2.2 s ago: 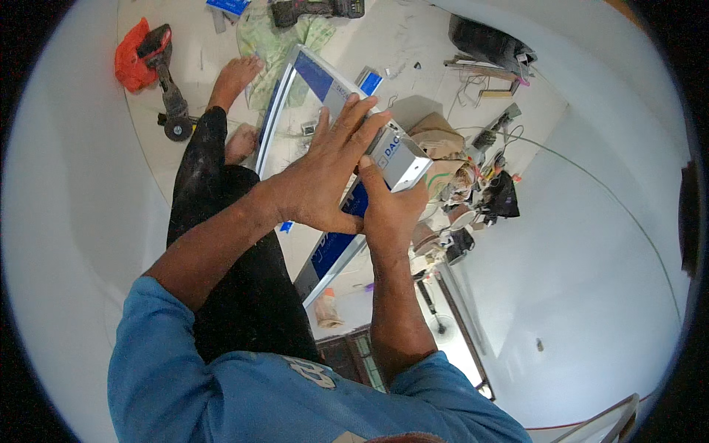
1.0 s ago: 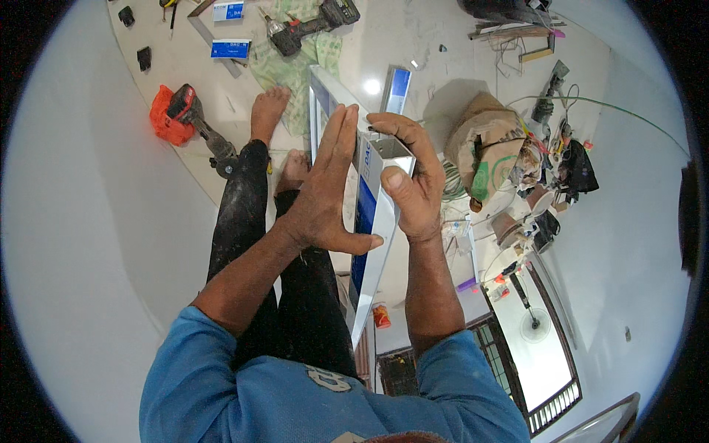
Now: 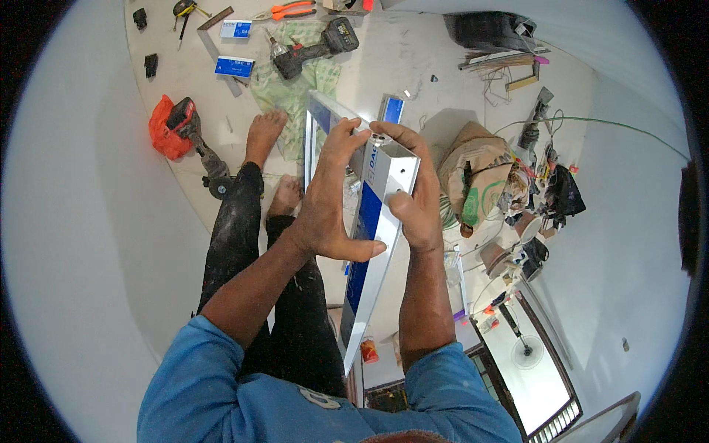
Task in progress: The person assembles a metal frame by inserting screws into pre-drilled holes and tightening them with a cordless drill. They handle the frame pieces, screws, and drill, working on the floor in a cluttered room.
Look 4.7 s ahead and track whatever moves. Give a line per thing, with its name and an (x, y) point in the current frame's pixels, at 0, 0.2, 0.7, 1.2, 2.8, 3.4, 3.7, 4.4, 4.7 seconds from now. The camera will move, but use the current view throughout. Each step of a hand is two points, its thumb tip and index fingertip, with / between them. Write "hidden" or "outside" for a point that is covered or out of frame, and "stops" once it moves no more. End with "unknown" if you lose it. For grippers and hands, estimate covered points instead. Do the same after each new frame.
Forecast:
aluminium frame with blue film: (379, 186) (380, 185) (379, 182) (383, 181) (344, 186) (321, 173) (320, 174) (324, 176) (326, 176)
left hand: (382, 241)/(362, 132) (381, 239)/(361, 131) (370, 239)/(355, 128) (373, 243)/(364, 131) (331, 95)/(365, 157) (303, 79)/(340, 152) (307, 78)/(338, 153) (306, 85)/(337, 156) (305, 85)/(339, 158)
right hand: (395, 187)/(386, 131) (366, 196)/(386, 137) (353, 201)/(388, 144) (352, 195)/(379, 165) (321, 216)/(361, 171) (297, 206)/(341, 168) (301, 200)/(346, 168) (301, 207)/(348, 171) (303, 211)/(351, 171)

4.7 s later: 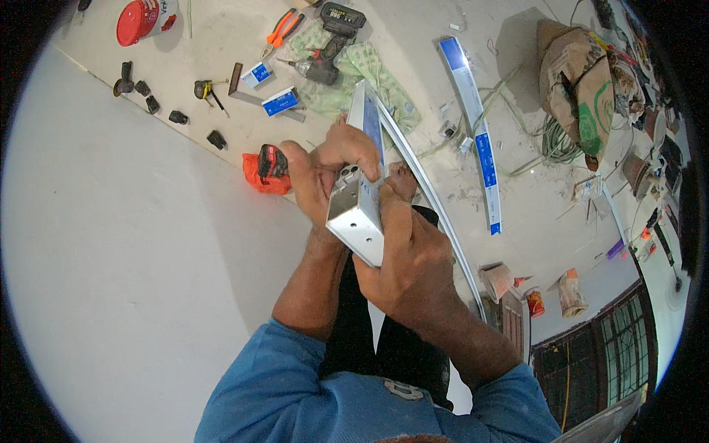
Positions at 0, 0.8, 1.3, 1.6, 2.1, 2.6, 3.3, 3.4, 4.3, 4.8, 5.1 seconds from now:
aluminium frame with blue film: (359, 208) (367, 205) (369, 204) (369, 207) (365, 209) (367, 210) (377, 227) (378, 229) (367, 216) (372, 212) (367, 203)
left hand: (278, 150)/(369, 179) (289, 146)/(378, 173) (280, 150)/(377, 166) (289, 154)/(385, 172) (292, 157)/(379, 178) (376, 264)/(370, 156) (373, 239)/(353, 154) (368, 240)/(349, 153) (372, 247)/(355, 158) (373, 234)/(356, 156) (374, 238)/(360, 159)
right hand: (358, 243)/(389, 186) (367, 240)/(397, 190) (367, 234)/(395, 189) (368, 234)/(395, 187) (369, 238)/(391, 184) (361, 242)/(395, 187) (403, 217)/(397, 182) (407, 179)/(382, 182) (345, 116)/(340, 124) (389, 142)/(368, 161) (368, 252)/(386, 212)

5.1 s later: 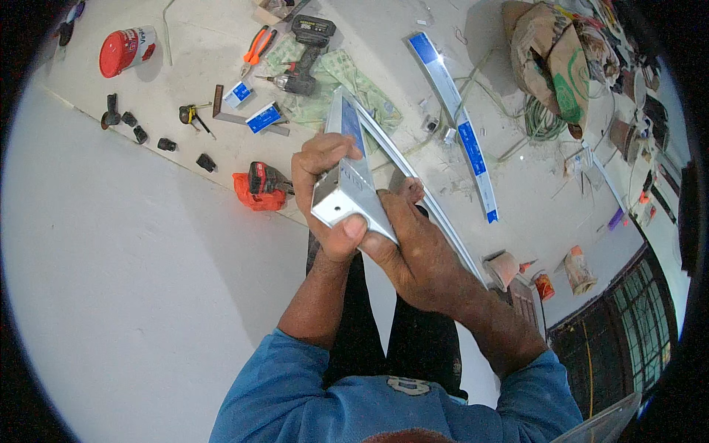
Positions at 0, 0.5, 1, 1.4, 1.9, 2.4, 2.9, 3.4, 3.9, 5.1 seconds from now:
aluminium frame with blue film: (352, 194) (347, 198) (347, 200) (351, 196) (350, 198) (349, 196) (346, 199) (348, 198) (354, 203) (347, 131)
left hand: (361, 223)/(340, 153) (357, 229)/(334, 155) (354, 227)/(332, 157) (363, 222)/(336, 151) (361, 230)/(335, 152) (362, 233)/(334, 154) (355, 230)/(335, 154) (363, 230)/(333, 157) (380, 222)/(348, 159) (444, 222)/(423, 159)
right hand: (360, 241)/(374, 203) (354, 246)/(375, 195) (350, 252)/(372, 178) (358, 249)/(373, 175) (355, 255)/(370, 176) (353, 257)/(369, 177) (350, 255)/(368, 178) (355, 255)/(370, 178) (403, 211)/(395, 156) (269, 83)/(274, 74)

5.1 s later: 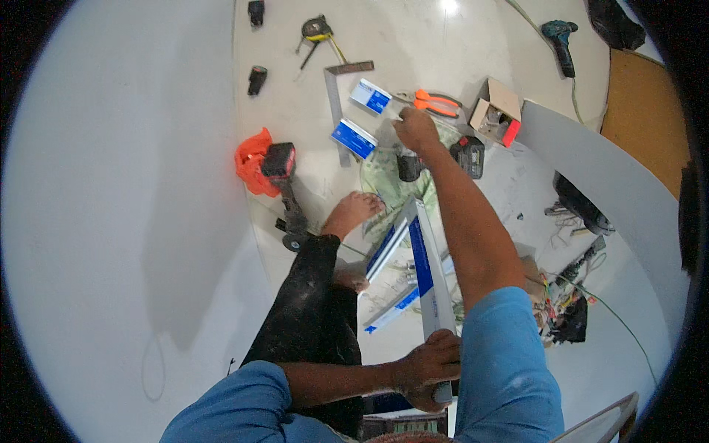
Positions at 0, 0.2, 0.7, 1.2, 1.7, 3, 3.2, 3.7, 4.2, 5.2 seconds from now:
aluminium frame with blue film: (430, 288) (429, 298) (429, 293) (429, 257) (435, 305) (436, 371) stops
left hand: (446, 396)/(468, 373) (446, 399)/(474, 370) (444, 407)/(478, 372) (440, 419)/(469, 382) (447, 401)/(464, 372) (435, 374)/(457, 349) stops
right hand: (394, 123)/(403, 121) (372, 145)/(378, 140) (384, 144)/(381, 137) (323, 187)/(328, 185) (374, 155)/(376, 147) (452, 410)/(459, 408) (446, 408)/(455, 405) (442, 397)/(454, 395) (439, 393)/(450, 393) (439, 393)/(450, 391)

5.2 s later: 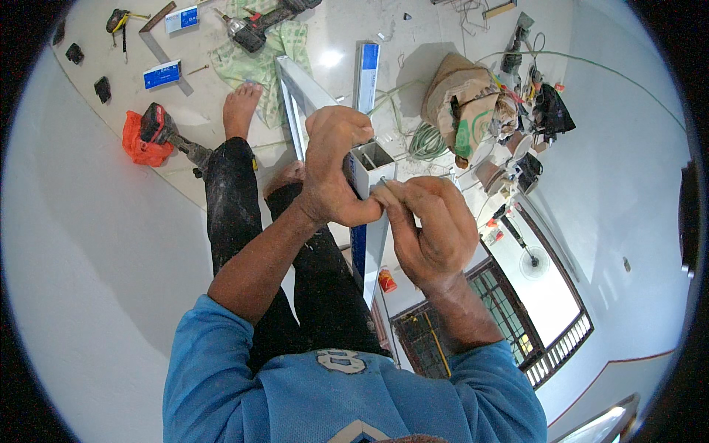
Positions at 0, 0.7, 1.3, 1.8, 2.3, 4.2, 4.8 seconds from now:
aluminium frame with blue film: (367, 177) (368, 177) (363, 171) (360, 171) (362, 168) (354, 179) (316, 173)
long silver screw: (383, 181) (384, 182) (367, 160) (368, 161) (371, 160) (360, 176) (360, 176)
left hand: (373, 186)/(373, 131) (375, 185)/(371, 132) (371, 194)/(350, 116) (369, 197)/(351, 108) (372, 204)/(349, 113) (372, 222)/(334, 119) (366, 215)/(324, 114)
right hand: (384, 197)/(391, 183) (382, 198)/(394, 186) (373, 186)/(383, 146) (371, 188)/(372, 146) (372, 189)/(370, 140) (354, 245)/(348, 192) (299, 131)/(313, 87)

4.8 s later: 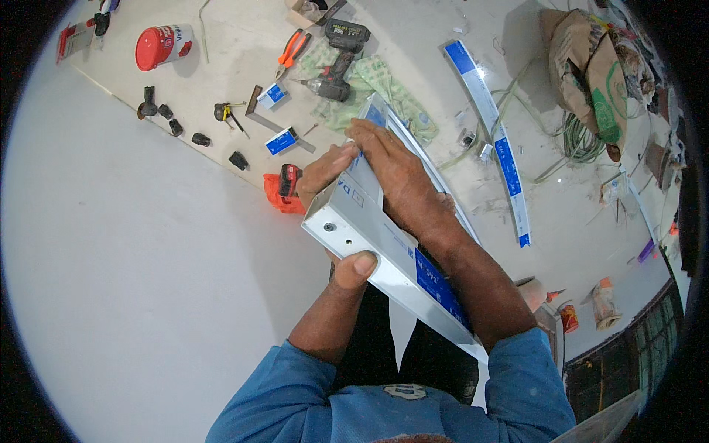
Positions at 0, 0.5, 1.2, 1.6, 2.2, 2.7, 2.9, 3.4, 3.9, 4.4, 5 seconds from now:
aluminium frame with blue film: (360, 216) (359, 214) (357, 220) (363, 224) (346, 149) (384, 212) (390, 208) (399, 206) (399, 207) (398, 209) (394, 216)
black and grey cordless drill: (338, 64) (338, 64) (338, 64) (338, 64) (342, 68) (362, 48) (472, 30) (562, 375) (533, 367) (404, 404) (404, 421)
left hand: (370, 264)/(337, 154) (378, 256)/(339, 160) (389, 261)/(351, 167) (389, 262)/(355, 175) (406, 267)/(355, 179) (415, 263)/(370, 172) (413, 239)/(368, 153) (421, 232)/(368, 154) (422, 236)/(367, 156) (422, 235)/(368, 158) (418, 245)/(369, 163)
right hand: (364, 171)/(351, 125) (411, 168)/(407, 106) (394, 224)/(379, 195) (400, 118)/(396, 125) (340, 74)/(331, 71) (371, 63)/(357, 45) (455, 61)/(453, 22) (518, 378)/(554, 326) (498, 385)/(537, 310) (414, 386)/(450, 277) (449, 399)/(450, 286)

